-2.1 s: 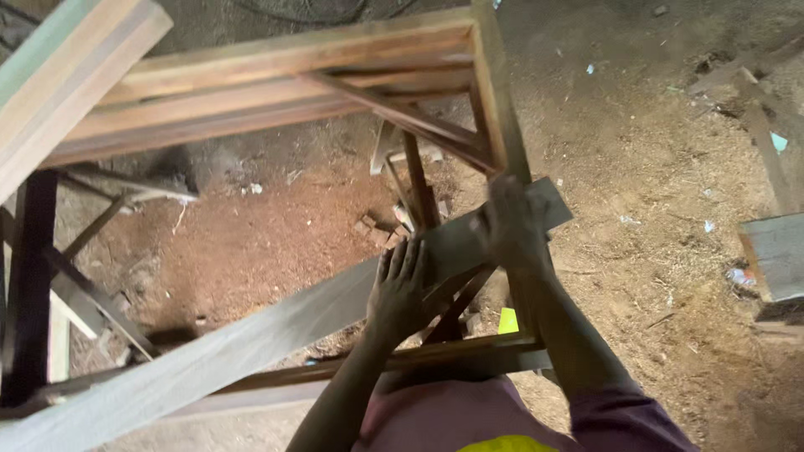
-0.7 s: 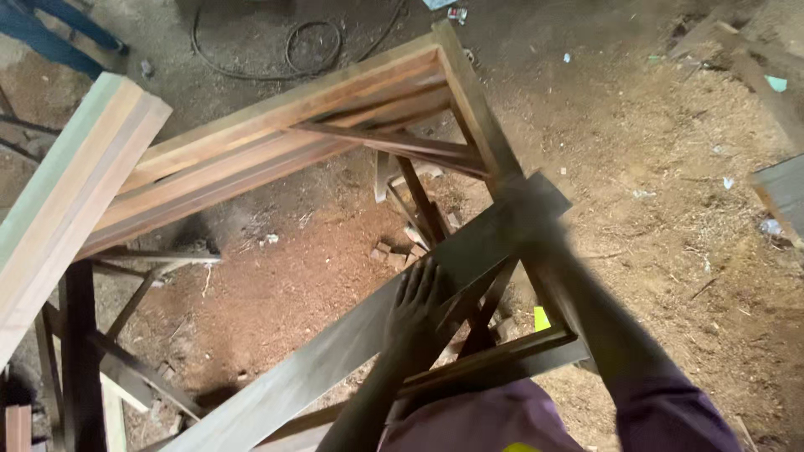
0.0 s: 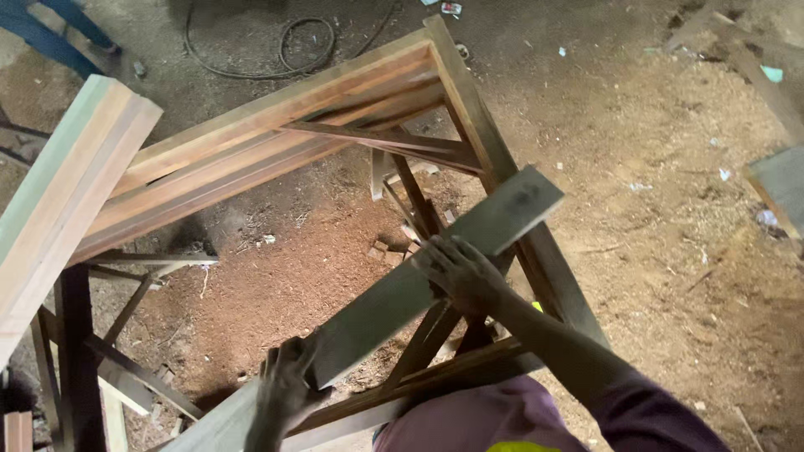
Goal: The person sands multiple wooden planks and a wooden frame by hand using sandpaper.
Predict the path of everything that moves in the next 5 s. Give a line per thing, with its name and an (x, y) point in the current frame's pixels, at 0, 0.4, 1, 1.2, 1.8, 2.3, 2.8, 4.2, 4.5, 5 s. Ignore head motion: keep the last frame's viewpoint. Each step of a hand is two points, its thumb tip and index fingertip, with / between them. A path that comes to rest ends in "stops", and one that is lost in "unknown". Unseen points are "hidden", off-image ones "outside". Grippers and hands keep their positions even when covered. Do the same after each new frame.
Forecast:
long wooden plank: (358, 329) (360, 341) (360, 348) (362, 339) (378, 331) (382, 326) (356, 340) (338, 340) (319, 358) (331, 356)
folded piece of sandpaper: (442, 260) (439, 262) (430, 265) (453, 248) (487, 238) (534, 203) (541, 194) (411, 272) (370, 314) (366, 320)
left hand: (331, 394)/(322, 327) (333, 403)/(336, 348) (411, 342)/(375, 295) (402, 318)/(380, 282) (466, 285)/(439, 241) (469, 271)/(451, 242) (466, 282)/(425, 240) (332, 379)/(274, 334) (301, 401)/(244, 362) (287, 417)/(259, 401)
right hand: (433, 303)/(414, 255) (441, 298)/(433, 269) (400, 313)/(402, 266) (436, 240)/(449, 231) (474, 235)/(477, 217) (491, 228)/(489, 205) (485, 207)/(491, 194) (378, 276)/(376, 260) (347, 314)/(337, 297) (351, 319)/(337, 294)

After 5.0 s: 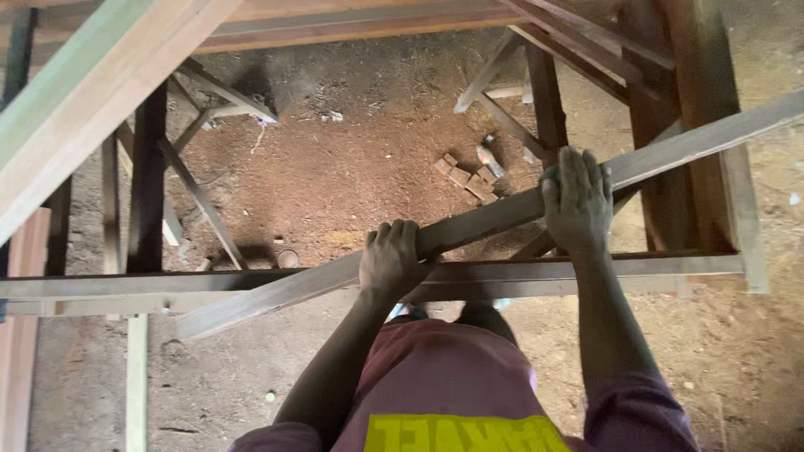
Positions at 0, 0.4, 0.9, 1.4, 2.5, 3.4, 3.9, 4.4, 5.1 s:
long wooden plank: (505, 213) (497, 216) (494, 209) (528, 186) (500, 189) (457, 198) (394, 231) (402, 220) (396, 224)
folded piece of sandpaper: (578, 182) (541, 196) (435, 237) (436, 213) (410, 224) (342, 242) (285, 267) (192, 294) (232, 274)
left hand: (438, 258)/(411, 236) (436, 263)/(401, 206) (442, 292)/(419, 219) (481, 224)/(417, 184) (439, 244)/(403, 200) (386, 248)/(326, 214) (281, 275)/(256, 242) (241, 295)/(195, 266) (250, 285)/(228, 264)
right hand: (551, 179)/(557, 147) (519, 192)/(520, 153) (489, 201)/(485, 184) (472, 176)/(487, 185) (448, 182)/(471, 185) (407, 190)/(415, 188) (325, 242)/(328, 218) (331, 235)/(345, 204) (319, 240)/(337, 214)

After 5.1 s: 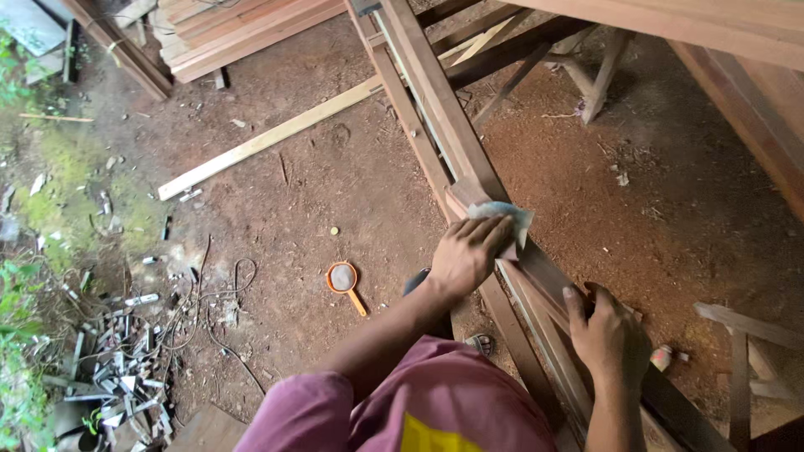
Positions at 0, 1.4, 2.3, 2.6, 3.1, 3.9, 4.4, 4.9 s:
long wooden plank: (672, 408) (627, 364) (627, 364) (627, 364) (621, 355) stops
folded piece of sandpaper: (502, 226) (487, 279) (471, 274) (464, 262) (452, 227) (442, 213) (471, 248) (444, 232)
left hand: (498, 247)/(511, 219) (501, 313)/(499, 304) (456, 271)/(433, 246) (475, 256)/(474, 249) (457, 220)/(444, 211) (447, 215)/(433, 199) (458, 216)/(461, 218) (449, 225)/(433, 214)
right hand: (568, 293)/(594, 293) (519, 295)/(517, 290) (493, 273)/(494, 269) (491, 261)/(499, 255) (517, 268)/(550, 239) (514, 264)/(545, 242) (527, 254)/(538, 249) (524, 262)/(535, 267)

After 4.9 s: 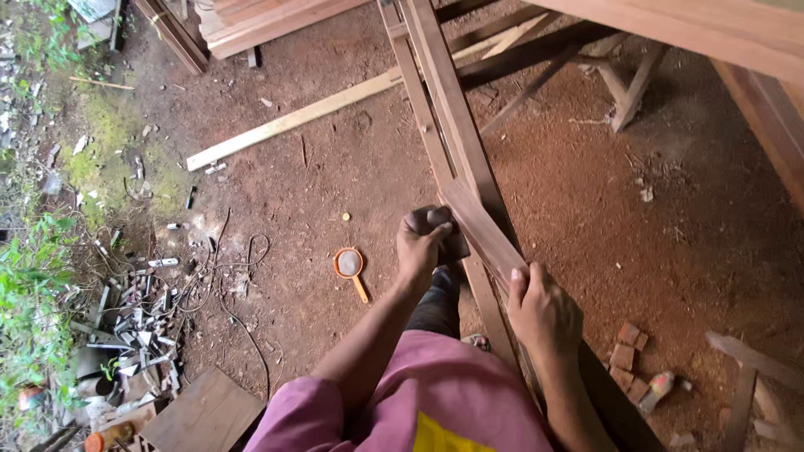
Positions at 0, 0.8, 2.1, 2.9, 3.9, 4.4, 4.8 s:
long wooden plank: (597, 383) (599, 382) (596, 383) (597, 388) (610, 408) (608, 415) outside
folded piece of sandpaper: (442, 234) (432, 207) (432, 206) (436, 213) (483, 281) (482, 273) (509, 331)
left hand: (447, 227)/(433, 214) (437, 208)/(424, 192) (431, 197)/(422, 188) (444, 210)/(441, 204) (482, 261)/(481, 250) (486, 269)/(489, 262) (510, 330)/(513, 324)
right hand: (518, 273)/(529, 279) (518, 271)/(532, 274) (519, 273)/(532, 279) (516, 271)/(531, 276) (525, 272)/(529, 272) (529, 271)/(530, 278) (568, 334)/(585, 315)

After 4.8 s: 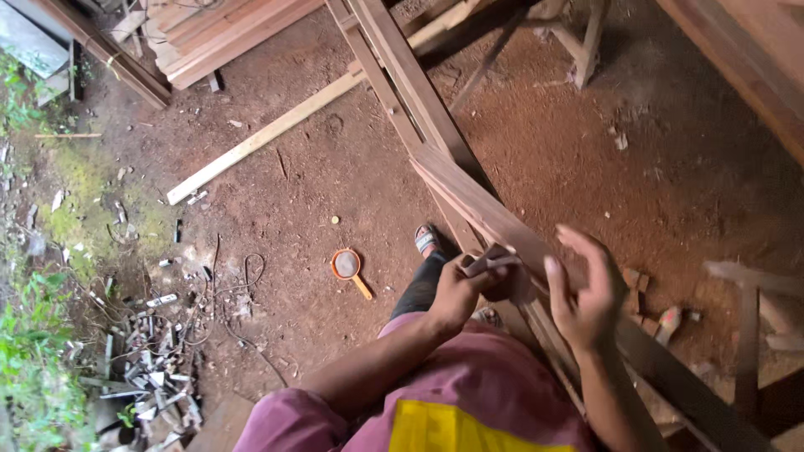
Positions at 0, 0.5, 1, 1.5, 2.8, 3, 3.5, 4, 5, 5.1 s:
long wooden plank: (634, 345) (634, 345) (634, 345) (658, 435) (651, 434) (656, 438) (660, 438) outside (678, 447) (686, 451)
folded piece of sandpaper: (500, 272) (518, 312) (480, 323) (505, 310) (547, 400) (514, 324) (534, 351) (541, 343) (606, 417) outside
left hand: (501, 271)/(503, 265) (512, 311)/(519, 301) (472, 326)/(469, 311) (468, 267)/(500, 230) (458, 271)/(499, 241) (455, 268)/(496, 238) (464, 306)/(528, 276) (508, 307)/(569, 292) (513, 321)/(559, 294) (514, 322)/(561, 295)
right hand: (552, 255)/(564, 234) (524, 339)/(549, 298) (466, 339)/(492, 321) (471, 294)/(484, 288) (530, 358)/(541, 359) (474, 300)/(475, 298) (499, 322)/(508, 323) (489, 330)/(504, 321) (573, 379)/(589, 380) (608, 412)/(625, 417)

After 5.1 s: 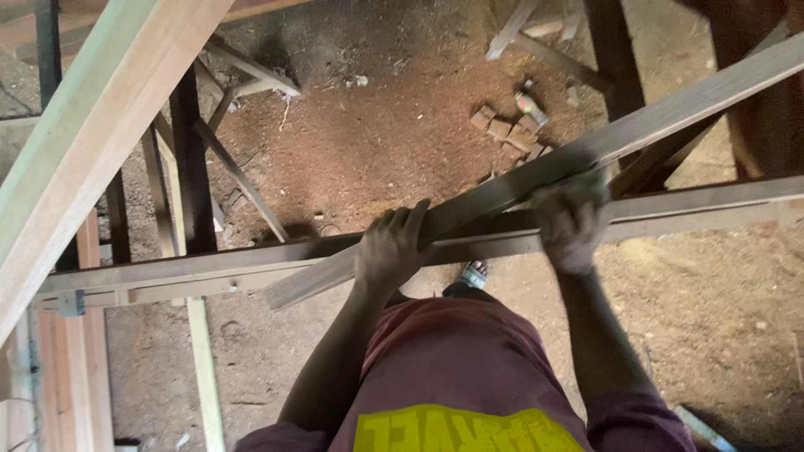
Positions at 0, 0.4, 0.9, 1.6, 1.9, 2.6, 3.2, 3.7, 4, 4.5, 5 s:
long wooden plank: (565, 161) (562, 162) (559, 166) (567, 161) (571, 160) (603, 139) (614, 133) (603, 139) (611, 135) (605, 136) (598, 135)
folded piece of sandpaper: (574, 192) (509, 210) (534, 207) (574, 186) (629, 167) (684, 145) (677, 132) (736, 105) (736, 108) (730, 96) (654, 129)
left hand: (437, 246)/(424, 198) (468, 240)/(459, 177) (470, 228)/(462, 179) (466, 229)/(462, 180) (464, 232)/(460, 182) (493, 227)/(470, 169) (595, 177)/(582, 116) (582, 174)/(572, 125) (592, 170)/(579, 125) (586, 167)/(576, 122) (593, 155)/(583, 114)
right hand: (530, 201)/(535, 190) (472, 245)/(474, 231) (502, 220)/(508, 217) (544, 196)/(551, 191) (573, 173)/(577, 179) (638, 171)/(643, 159) (632, 162)/(636, 145) (667, 136)/(676, 123) (671, 133)/(679, 121) (677, 115)/(684, 105) (618, 161)/(620, 153)

